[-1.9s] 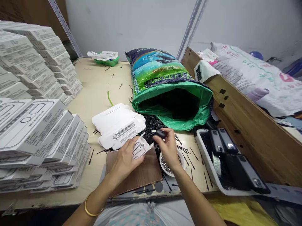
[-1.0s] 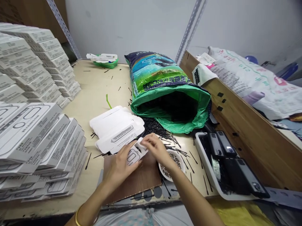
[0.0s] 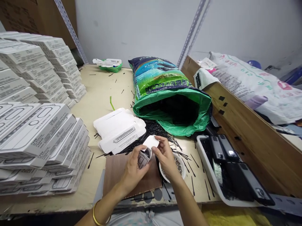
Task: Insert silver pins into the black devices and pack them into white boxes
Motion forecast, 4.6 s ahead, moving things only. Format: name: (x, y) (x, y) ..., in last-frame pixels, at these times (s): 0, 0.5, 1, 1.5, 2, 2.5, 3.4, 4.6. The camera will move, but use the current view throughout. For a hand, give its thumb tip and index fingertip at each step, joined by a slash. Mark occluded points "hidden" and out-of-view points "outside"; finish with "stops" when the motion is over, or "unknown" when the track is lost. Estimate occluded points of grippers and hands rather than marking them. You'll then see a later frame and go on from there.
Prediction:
white printed box: (146, 154) (144, 159) (145, 160) (144, 160) (85, 149) hidden hidden hidden
left hand: (149, 162)/(147, 149) (150, 163)/(137, 143) (151, 164)/(139, 143) (148, 164)/(140, 143) (101, 156)/(84, 121) (112, 127)/(110, 112) (168, 120)/(168, 116) (150, 148)/(150, 141)
right hand: (153, 145)/(156, 136) (148, 152)/(148, 146) (149, 152)/(146, 149) (147, 162)/(143, 153) (163, 152)/(157, 149) (169, 167)/(168, 166) (169, 164)/(168, 166) (165, 162)/(163, 163)

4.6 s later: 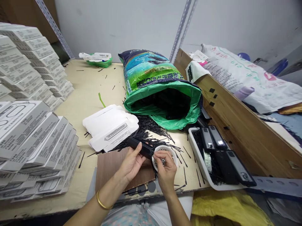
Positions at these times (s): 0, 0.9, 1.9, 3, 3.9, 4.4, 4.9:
black oblong device: (141, 148) (138, 150) hidden (138, 139) hidden hidden hidden
white printed box: (115, 133) (114, 132) (128, 170) (113, 148) (129, 146) (131, 148) (126, 160)
left hand: (141, 144)/(141, 137) (113, 144)/(113, 131) (132, 144)/(128, 138) (122, 145)/(111, 135) (132, 153)/(127, 136) (136, 156)/(131, 136) (134, 159)/(124, 142)
right hand: (156, 156)/(154, 158) (131, 133)/(133, 128) (134, 140)/(136, 138) (136, 158)/(125, 152) (152, 136)/(153, 139) (141, 141)/(144, 135) (130, 158)/(125, 154)

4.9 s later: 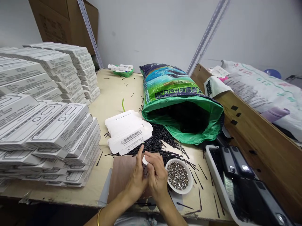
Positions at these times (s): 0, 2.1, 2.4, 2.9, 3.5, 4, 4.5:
black oblong device: hidden hidden hidden (179, 122) (154, 152) (156, 155) (153, 155)
right hand: (148, 164)/(144, 159) (177, 171)/(175, 172) (176, 171)/(174, 172) (185, 168)/(182, 168) (169, 165)/(170, 164) (168, 166)/(169, 170) (168, 170)/(167, 166)

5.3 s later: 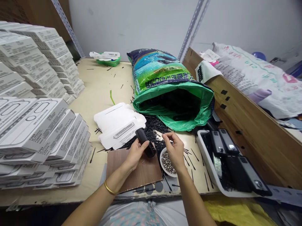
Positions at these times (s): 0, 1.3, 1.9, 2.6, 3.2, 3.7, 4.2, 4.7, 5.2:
black oblong device: (145, 143) (154, 146) (153, 139) (153, 139) (153, 139) (153, 139) (147, 148) (173, 133) (174, 130)
white printed box: (123, 132) (123, 132) (124, 133) (144, 181) (138, 182) (139, 166) (127, 146) (130, 143) (139, 150)
left hand: (151, 142)/(149, 138) (125, 133)/(126, 130) (122, 139)/(121, 127) (151, 156)/(148, 150) (151, 156)/(137, 140) (152, 168)/(148, 150) (128, 135)/(128, 132) (125, 133)/(131, 133) (143, 154)/(139, 136)
right hand: (164, 135)/(163, 138) (159, 132)/(162, 131) (137, 129)/(141, 129) (152, 148)/(151, 152) (152, 148)/(148, 151) (150, 140)/(148, 141) (150, 150)/(144, 146) (177, 130)/(183, 123) (179, 131)/(191, 119)

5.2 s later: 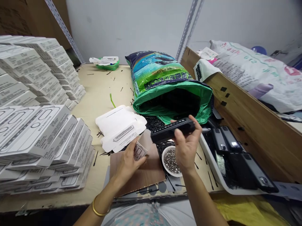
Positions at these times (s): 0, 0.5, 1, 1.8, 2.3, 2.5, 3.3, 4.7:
black oblong device: (173, 130) (170, 122) (171, 128) (137, 142) (139, 141) (143, 141) hidden hidden
white printed box: (140, 151) (144, 151) (144, 150) (136, 146) (141, 141) (145, 143) (142, 146) hidden
left hand: (144, 155)/(139, 137) (146, 155)/(144, 137) (145, 155)/(144, 137) (142, 151)/(130, 137) (146, 146)/(135, 131) (149, 148)/(141, 132) (148, 148)/(138, 132) (173, 132)/(174, 124)
right hand: (177, 130)/(190, 118) (177, 120)/(185, 109) (177, 129)/(186, 117) (165, 130)/(164, 131) (166, 128)/(165, 130) (160, 138)/(157, 144) (145, 142)/(142, 141) (173, 161)/(171, 163)

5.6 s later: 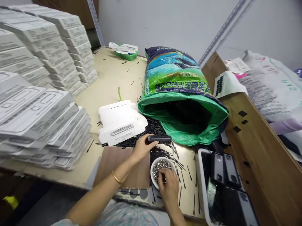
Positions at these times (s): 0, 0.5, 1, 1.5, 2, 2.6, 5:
black oblong device: (159, 139) (123, 173) (121, 161) (113, 164) (121, 159) (123, 156) (124, 149)
small silver pin: hidden hidden (132, 175) (135, 166) (134, 165) (137, 162) hidden
left hand: (158, 142)/(155, 138) (122, 190)/(128, 170) (123, 160)/(125, 154) (111, 161)/(112, 153) (117, 153)/(121, 152) (118, 150)/(121, 146) (126, 140)/(127, 138)
right hand: (161, 174)/(159, 173) (160, 177)/(161, 174) (136, 178)/(136, 176) (138, 168)/(138, 168) (136, 170)/(134, 169) (139, 166)/(137, 166) unknown

